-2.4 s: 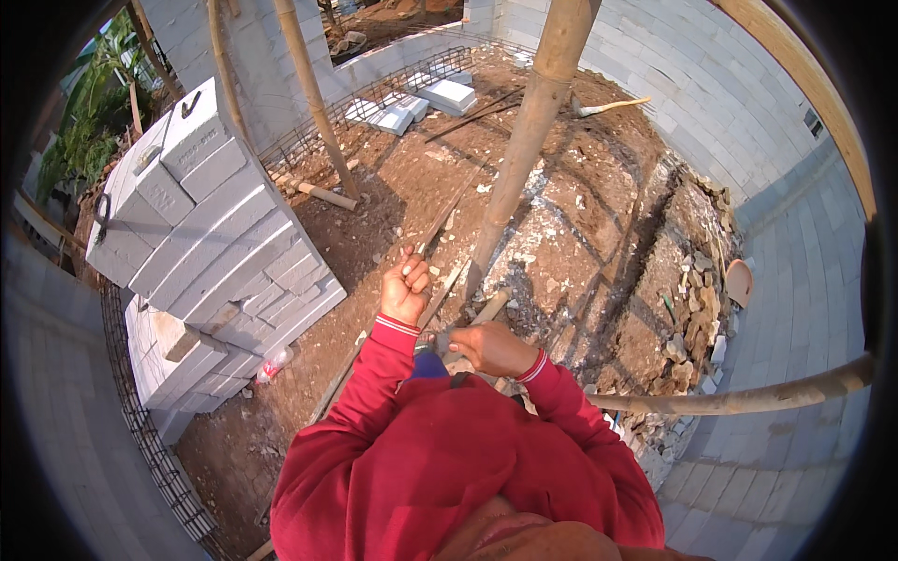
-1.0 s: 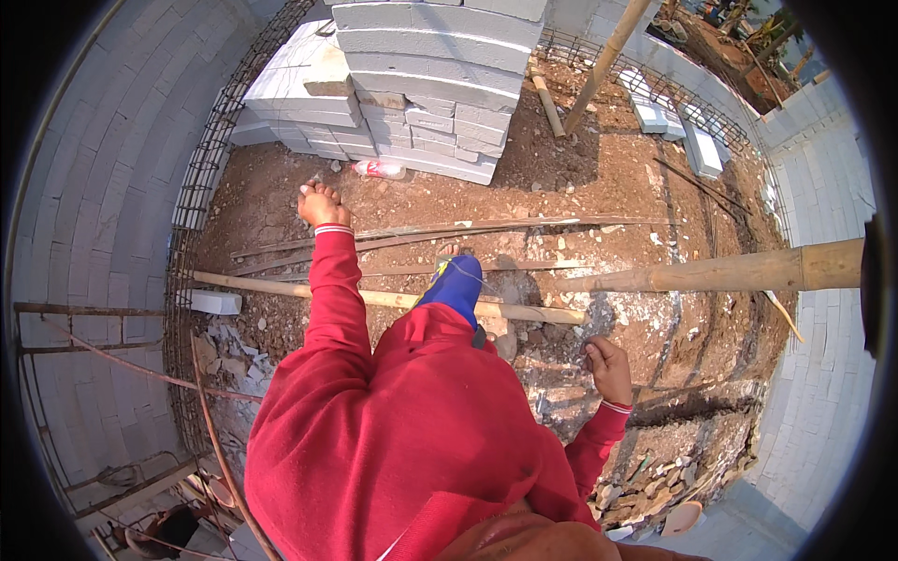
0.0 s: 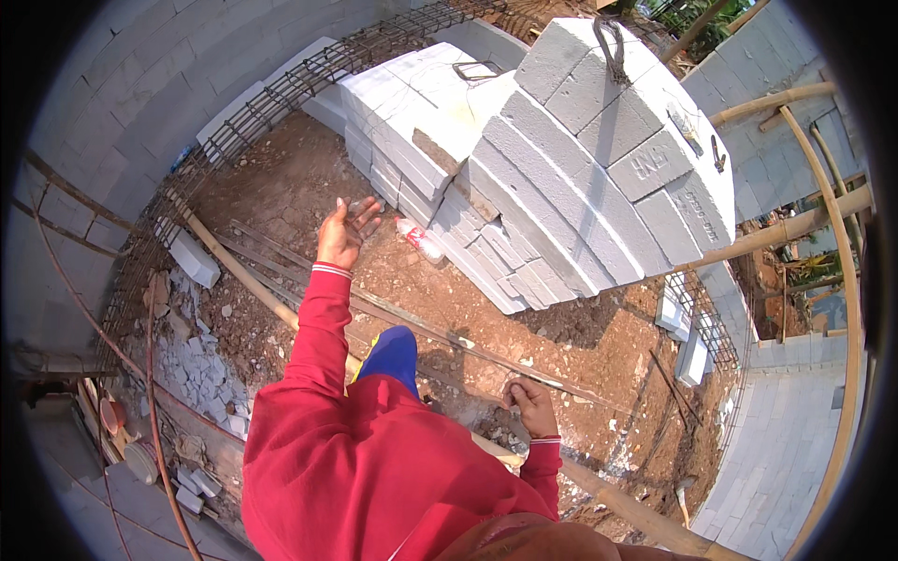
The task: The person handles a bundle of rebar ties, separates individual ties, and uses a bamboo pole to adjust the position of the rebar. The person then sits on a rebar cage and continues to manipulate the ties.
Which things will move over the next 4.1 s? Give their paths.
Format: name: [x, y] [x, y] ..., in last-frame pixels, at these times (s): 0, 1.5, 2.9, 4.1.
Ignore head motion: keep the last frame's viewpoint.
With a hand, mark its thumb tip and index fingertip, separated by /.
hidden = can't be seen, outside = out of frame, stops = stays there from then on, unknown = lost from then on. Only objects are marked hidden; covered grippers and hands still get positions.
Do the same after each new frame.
looped bundle of dark tie wires: [612, 53] [612, 53] [650, 78] [305, 115]
left hand: [334, 199]/[350, 197] [410, 70]/[408, 61] [298, 239]/[294, 249] [241, 144]/[239, 154]
right hand: [512, 388]/[505, 393] [490, 248]/[488, 251] [655, 102]/[675, 121] [291, 112]/[303, 123]

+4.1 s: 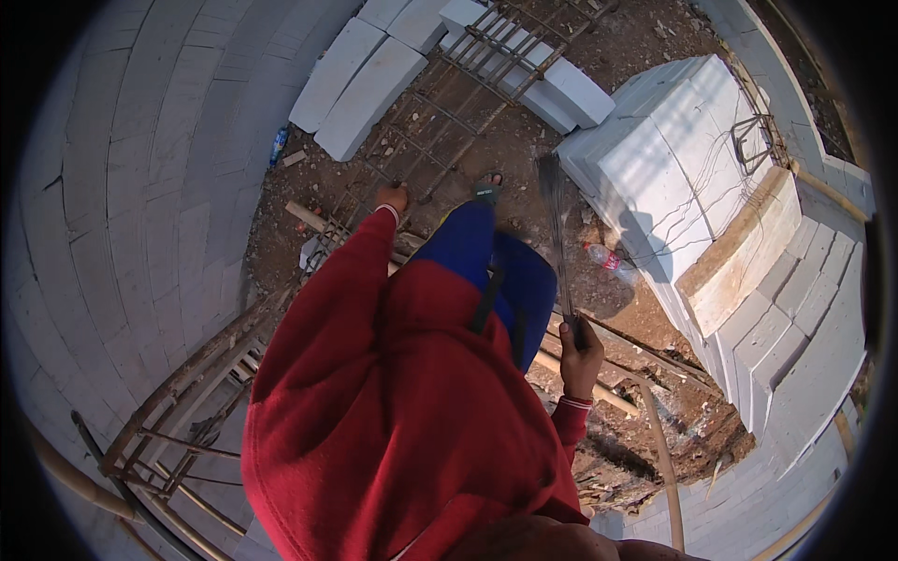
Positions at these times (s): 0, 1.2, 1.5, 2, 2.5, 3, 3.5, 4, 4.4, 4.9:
looped bundle of dark tie wires: [563, 266] [469, 206] [477, 209] [500, 207] [552, 164] [522, 198] [466, 173] [486, 159] [484, 157] [471, 167]
left hand: [403, 182]/[402, 189] [495, 121]/[496, 113] [502, 121]/[503, 108] [504, 126]/[512, 118] [535, 226]/[542, 234] [494, 207]/[509, 196] [451, 175]/[476, 177] [455, 173]/[491, 172] [448, 180]/[486, 179] [436, 184]/[477, 181]
right hand: [565, 324]/[575, 318] [489, 253]/[485, 255] [499, 251]/[500, 256] [488, 250]/[495, 256] [478, 235]/[499, 247] [455, 302]/[464, 299] [440, 272]/[443, 269] [448, 257]/[449, 262] stops

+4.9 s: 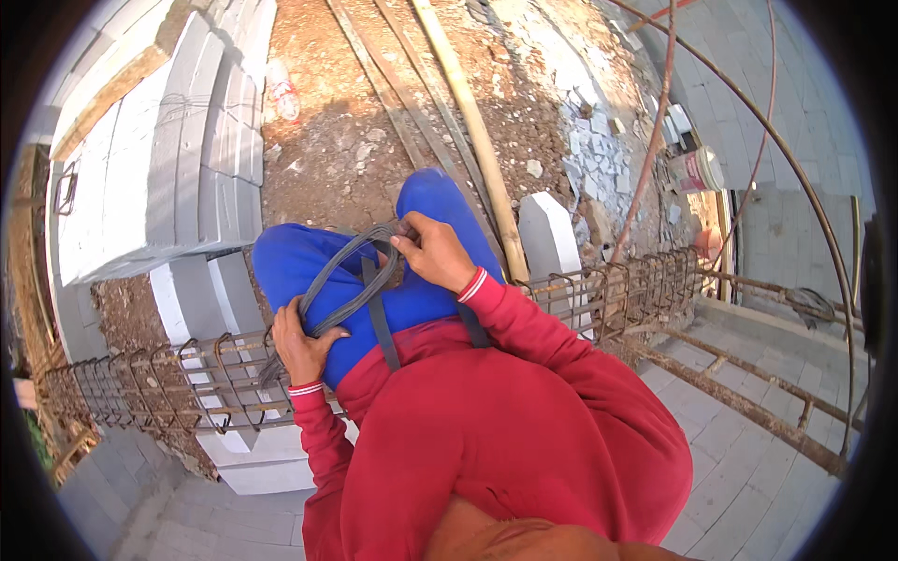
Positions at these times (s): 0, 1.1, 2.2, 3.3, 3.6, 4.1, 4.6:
thin strands of tie wire: hidden hidden hidden hidden [444, 226] [613, 164] [407, 223]
left hand: [346, 330]/[298, 300] [328, 325]/[285, 297] [334, 318]/[288, 291] [352, 317]/[306, 289] stops
right hand: [396, 241]/[405, 236] [383, 244]/[387, 237] [388, 225]/[380, 234] [412, 226]/[417, 230] [460, 198]/[458, 196] [662, 128]/[653, 121] [404, 226]/[406, 225]

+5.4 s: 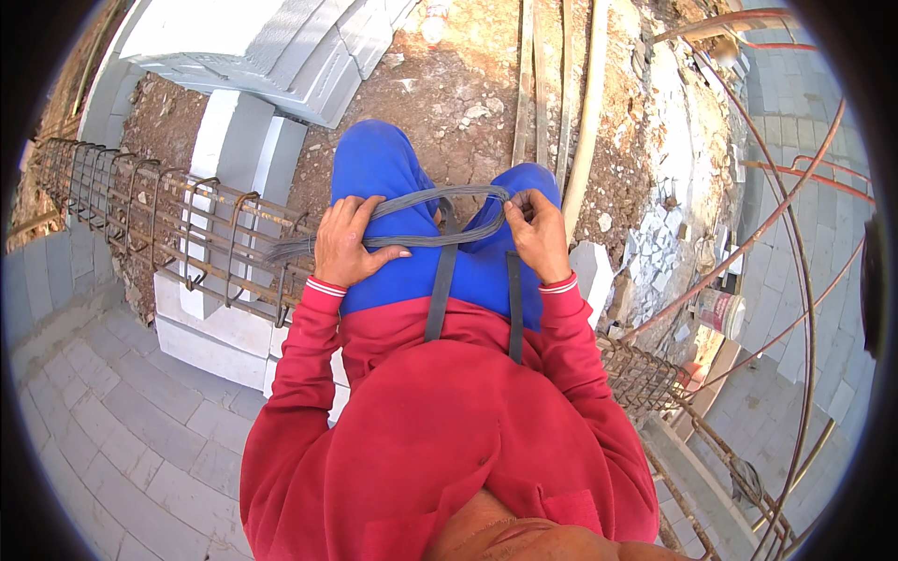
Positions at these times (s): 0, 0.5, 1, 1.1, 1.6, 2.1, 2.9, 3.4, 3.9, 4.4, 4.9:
looped bundle of dark tie wires: [401, 222] [400, 224] [400, 222] [402, 220] [413, 217] [406, 216] [236, 231] stops
thin strands of tie wire: [511, 205] [514, 207] [534, 200] [553, 201] [621, 208] [728, 295] [717, 240] [550, 211] [560, 180] [555, 98] [639, 123]
left hand: [408, 252]/[380, 198] [409, 253]/[380, 198] [409, 252]/[381, 198] [409, 250]/[382, 199] [408, 243]/[385, 203] [411, 237]/[382, 208] [266, 222]/[248, 209] [537, 167]/[554, 180] [516, 105]/[537, 116] [527, 75]/[553, 85] [606, 143]/[624, 151]
right hand: [509, 205]/[512, 211] [519, 206]/[517, 205] [560, 190]/[556, 194] [584, 188]/[579, 191] [670, 197]/[664, 197] [754, 303]/[748, 296] [744, 236]/[735, 228] [554, 241]/[557, 235] [582, 257]/[584, 253] [618, 190]/[620, 164] [696, 116]/[719, 50]

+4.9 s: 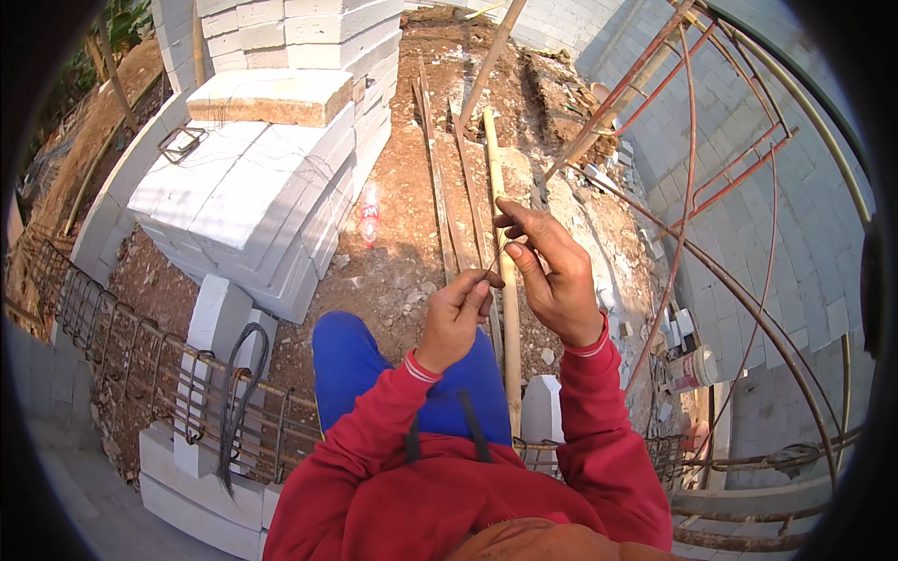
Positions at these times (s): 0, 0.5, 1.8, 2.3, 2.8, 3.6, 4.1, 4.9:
thin strands of tie wire: [492, 262] [485, 270] [375, 348] [408, 347] [398, 333] [393, 337] [424, 329] [404, 340]
left hand: [484, 283]/[500, 283] [478, 288]/[491, 287] [350, 294]/[360, 294] [379, 304]/[387, 306] [365, 315]/[373, 316] [351, 276]/[359, 278] [404, 271]/[414, 272] [377, 290]/[387, 294]
right hand: [513, 241]/[508, 199] [500, 257]/[493, 247] [398, 374]/[395, 369] [424, 358]/[418, 360] [415, 337]/[409, 335] [424, 366]/[412, 368] [429, 343]/[423, 340] [412, 354]/[414, 358]

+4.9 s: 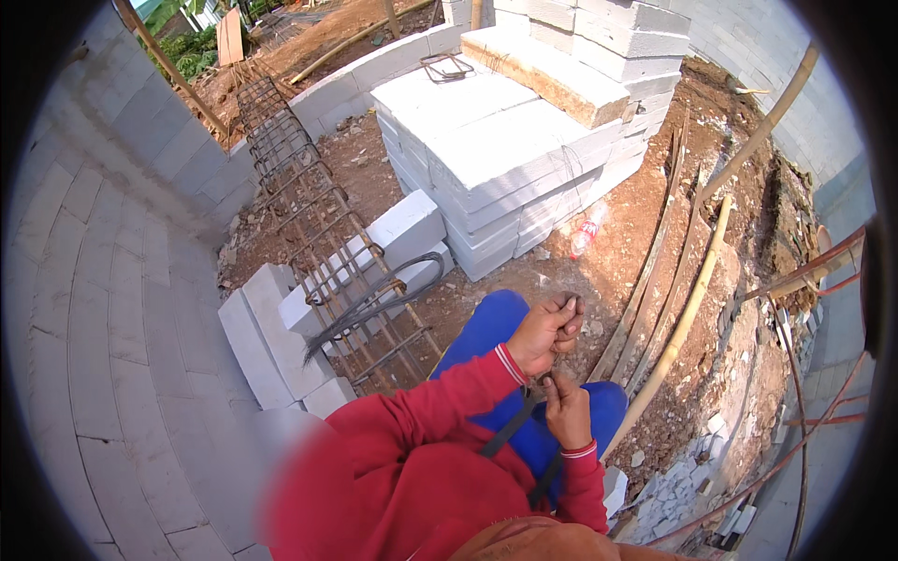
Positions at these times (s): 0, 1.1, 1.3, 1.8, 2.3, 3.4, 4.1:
thin strands of tie wire: [558, 358] [577, 363] [536, 381] [534, 365] [550, 355] [545, 368] [572, 347]
left hand: [567, 302]/[573, 311] [561, 319]/[567, 329] [567, 311]/[573, 322] [546, 271]/[557, 277] [535, 289]/[554, 294] [562, 314]/[566, 332] [570, 347]/[577, 343]
right hand: [555, 374]/[553, 378] [585, 386]/[582, 392] [524, 412]/[529, 416] [533, 397]/[525, 403] [561, 375]/[555, 374] [555, 384]/[553, 381] [575, 360]/[561, 363]

